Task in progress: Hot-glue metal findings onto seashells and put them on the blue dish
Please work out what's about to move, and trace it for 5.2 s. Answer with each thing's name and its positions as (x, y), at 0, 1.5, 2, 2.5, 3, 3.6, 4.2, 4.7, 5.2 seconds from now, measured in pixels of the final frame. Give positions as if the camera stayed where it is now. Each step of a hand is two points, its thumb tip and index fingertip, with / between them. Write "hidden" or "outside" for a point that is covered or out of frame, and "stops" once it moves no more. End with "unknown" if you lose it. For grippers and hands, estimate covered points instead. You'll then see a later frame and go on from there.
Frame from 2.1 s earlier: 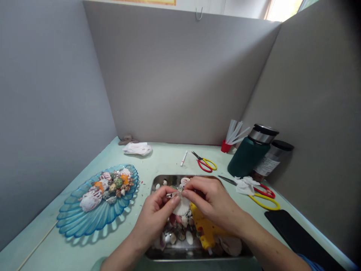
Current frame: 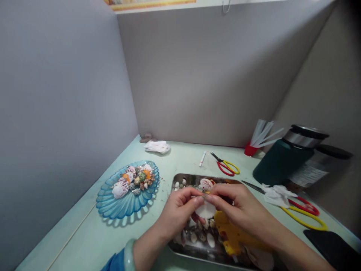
white and pink scallop shell with metal finding: (205, 209) (205, 205) (204, 203) (202, 200) (200, 199) (194, 193) (195, 193) (196, 196) (198, 198)
yellow hot glue gun: (232, 233) (232, 233) (232, 233) (232, 233) (232, 233) (236, 225) (236, 196) (231, 207) (230, 210)
left hand: (206, 198)/(207, 201) (202, 196)/(202, 195) (201, 193)/(201, 188) (199, 191)/(201, 186) (198, 189)/(202, 189) (193, 186)/(198, 188) (193, 184)/(192, 188) (195, 185)/(192, 189) (195, 187)/(192, 190)
right hand: (206, 195)/(216, 211) (212, 194)/(213, 201) (212, 192)/(215, 201) (211, 193)/(216, 205) (212, 195)/(219, 206) (252, 236)/(241, 224) (231, 211)/(222, 199) (226, 222)/(226, 217) (226, 223)/(223, 214)

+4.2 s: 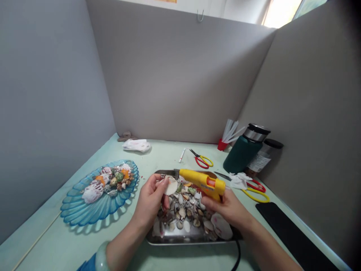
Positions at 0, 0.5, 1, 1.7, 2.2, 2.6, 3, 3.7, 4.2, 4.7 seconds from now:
yellow hot glue gun: (205, 184) (202, 194) (200, 196) (202, 195) (201, 197) (202, 195) (203, 196) (201, 198) (200, 203) (200, 202)
right hand: (201, 197)/(195, 189) (197, 207)/(198, 203) (197, 208)/(195, 201) (198, 205)/(196, 201) (198, 207)/(194, 200) (198, 204)/(195, 199) (198, 204)/(195, 199) (201, 206)/(194, 194) (200, 211)/(193, 200) (200, 211)/(192, 199)

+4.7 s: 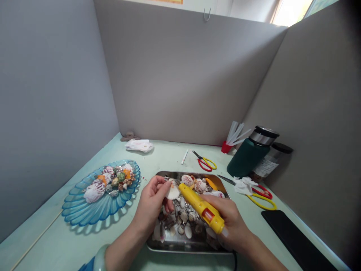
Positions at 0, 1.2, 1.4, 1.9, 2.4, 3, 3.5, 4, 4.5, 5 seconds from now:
yellow hot glue gun: (203, 208) (204, 206) (204, 206) (203, 209) (202, 210) (202, 209) (204, 209) (209, 200) (212, 191) (214, 186)
right hand: (202, 217)/(195, 204) (204, 213)/(198, 203) (204, 213)/(198, 203) (202, 217)/(196, 204) (201, 218)/(195, 206) (202, 216)/(195, 204) (203, 214)/(196, 203) (203, 210)/(205, 210) (206, 207)/(202, 200) (208, 202)/(206, 199)

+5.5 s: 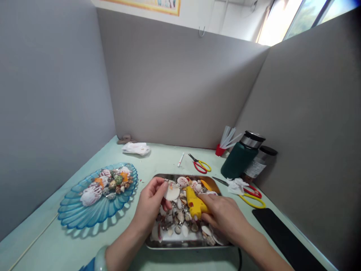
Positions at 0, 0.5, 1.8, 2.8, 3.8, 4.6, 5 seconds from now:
white and pink scallop shell with metal finding: (172, 192) (175, 193) (178, 196) (177, 197) (177, 200) (176, 197) (175, 196)
left hand: (169, 182)/(168, 186) (172, 183)/(170, 186) (176, 188)/(173, 190) (176, 188)/(172, 190) (177, 190)/(174, 192) (174, 185)/(173, 190) (172, 185)/(172, 189)
right hand: (205, 214)/(199, 200) (183, 186)/(185, 189) (188, 192)/(196, 200) (186, 193)/(194, 202) (187, 200)/(193, 207) (186, 195)/(191, 202) (184, 194)/(187, 198)

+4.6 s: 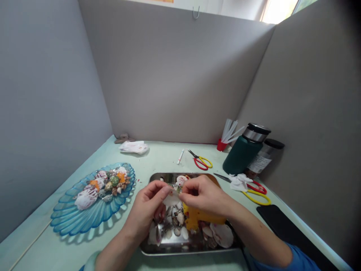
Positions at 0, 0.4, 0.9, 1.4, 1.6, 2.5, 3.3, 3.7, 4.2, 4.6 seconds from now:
white and pink scallop shell with metal finding: (172, 199) (171, 199) (171, 196) (174, 192) (174, 191) (175, 193) (175, 198) (170, 191) (172, 187) (173, 193)
left hand: (170, 186)/(169, 191) (168, 186)/(169, 190) (167, 183)/(168, 187) (170, 187)/(169, 187) (171, 188)/(168, 183) (170, 188)/(168, 184) (175, 205)/(176, 185) (175, 194)/(171, 183) (170, 188)/(168, 179) (169, 188)/(169, 186)
right hand: (183, 196)/(189, 204) (180, 196)/(184, 200) (180, 190)/(183, 198) (177, 192)/(184, 197) (178, 190)/(188, 199) (180, 192)/(191, 201) (177, 194)/(187, 204) (176, 200)/(179, 199) (178, 188)/(182, 197) (177, 193)/(181, 199)

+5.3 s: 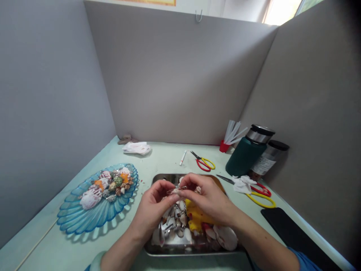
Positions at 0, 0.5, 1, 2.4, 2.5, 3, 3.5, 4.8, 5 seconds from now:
left hand: (180, 194)/(175, 190) (180, 193)/(176, 192) (177, 191)/(175, 194) (179, 194)/(178, 186) (178, 193)/(177, 190) (181, 194)/(180, 195) (176, 189)/(176, 192) (176, 187)/(178, 181) (175, 188)/(177, 177)
right hand: (179, 191)/(181, 191) (182, 191)/(182, 194) (180, 193)/(181, 192) (184, 184)/(183, 191) (182, 186)/(183, 192) (182, 190)/(181, 192) (180, 190)/(185, 194) (181, 188)/(181, 192) (179, 194)/(177, 195)

